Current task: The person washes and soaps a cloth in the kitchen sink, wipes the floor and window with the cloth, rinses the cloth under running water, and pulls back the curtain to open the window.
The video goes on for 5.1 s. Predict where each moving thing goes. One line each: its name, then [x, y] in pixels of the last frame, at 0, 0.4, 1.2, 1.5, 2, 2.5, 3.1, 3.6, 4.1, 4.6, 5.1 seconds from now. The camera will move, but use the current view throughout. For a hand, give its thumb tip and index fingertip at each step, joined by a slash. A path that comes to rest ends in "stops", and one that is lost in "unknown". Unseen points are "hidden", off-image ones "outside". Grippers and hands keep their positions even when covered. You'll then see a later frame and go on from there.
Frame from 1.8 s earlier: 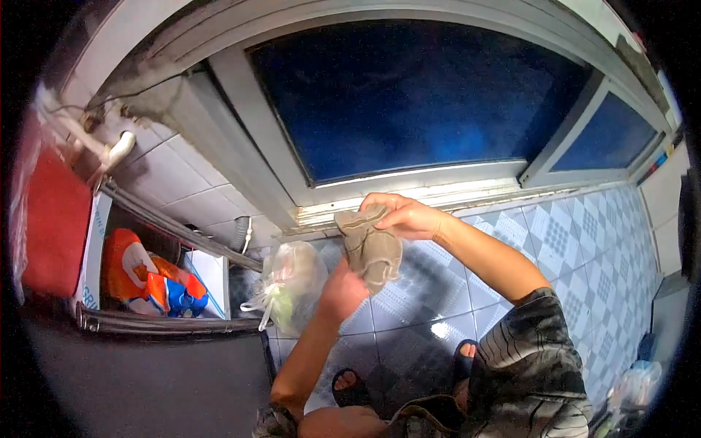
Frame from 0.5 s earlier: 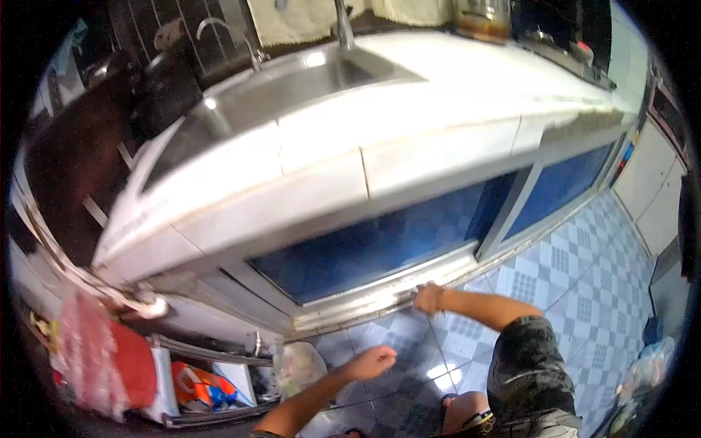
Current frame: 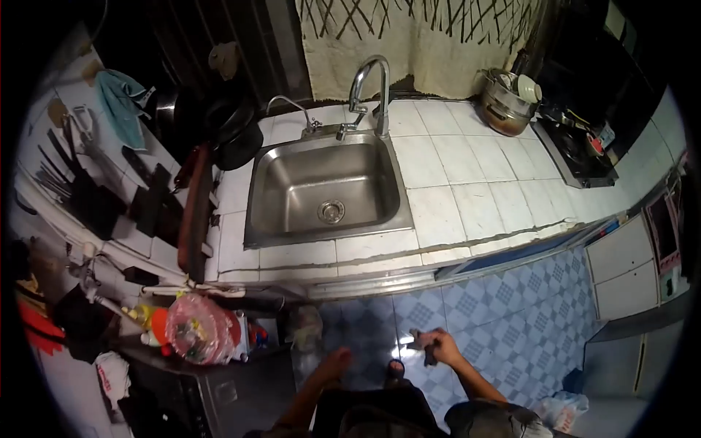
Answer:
gray-brown cleaning cloth: [424, 344] [375, 251] [344, 178] [332, 174] [337, 158] [332, 165] [338, 169] [326, 178] [337, 176] [343, 201] [328, 193]
left hand: [351, 360]/[350, 354] [337, 295]/[342, 288] [333, 164]/[328, 167] [323, 160]/[321, 167] [337, 149]/[335, 152] [324, 148]/[325, 154] [327, 180]/[339, 181] [331, 181]/[343, 180] [332, 180]/[337, 173] [330, 196]/[342, 198] [317, 184]/[331, 193]
right hand: [429, 349]/[422, 338] [391, 250]/[387, 234] [358, 168]/[357, 163] [397, 95]/[395, 98] [389, 94]/[387, 101] [332, 174]/[337, 174] [327, 167]/[332, 165] [322, 163]/[326, 169] [328, 159]/[337, 161] [388, 137]/[389, 141] [387, 87]/[387, 94]

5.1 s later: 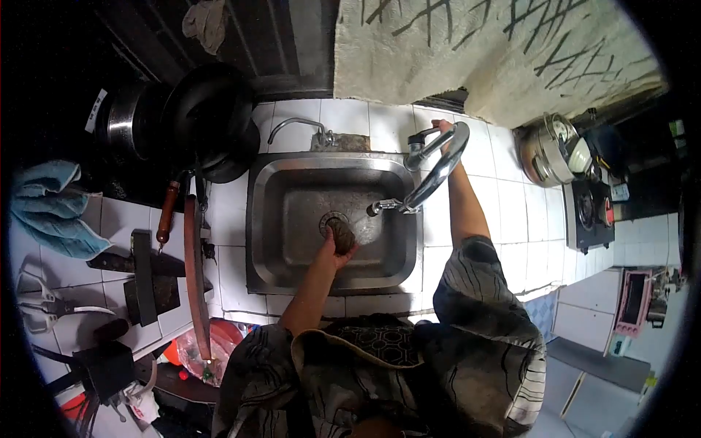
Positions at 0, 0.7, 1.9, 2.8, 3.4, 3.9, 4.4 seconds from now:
gray-brown cleaning cloth: [341, 235] [356, 256] [351, 248] [351, 235] [335, 232] [314, 254] [322, 240]
left hand: [329, 225]/[342, 232] [346, 247]/[363, 246] [348, 246]/[365, 258] [367, 238]/[358, 238] [348, 240]/[336, 236] [324, 269]/[317, 255] [333, 257]/[325, 249]
right hand: [440, 122]/[435, 124] [367, 233]/[361, 229] [364, 210]/[340, 220] [335, 219]/[334, 220] [335, 202]/[336, 201] [332, 248]/[338, 235] [307, 98]/[313, 95]

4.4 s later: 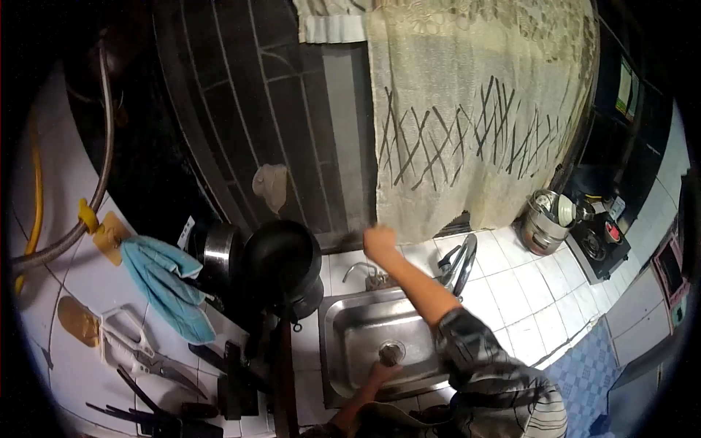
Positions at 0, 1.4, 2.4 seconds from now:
gray-brown cleaning cloth: [388, 356] [413, 343] [405, 349]
cream patterned curtain: [476, 120] [532, 101] [494, 66]
sliding window pane: [279, 126] [279, 126] [301, 119]
left hand: [400, 366]/[391, 364] [429, 348]/[414, 352] [408, 349]/[402, 349]
right hand: [369, 245]/[372, 243] [476, 152]/[484, 147] [331, 195]/[329, 192]

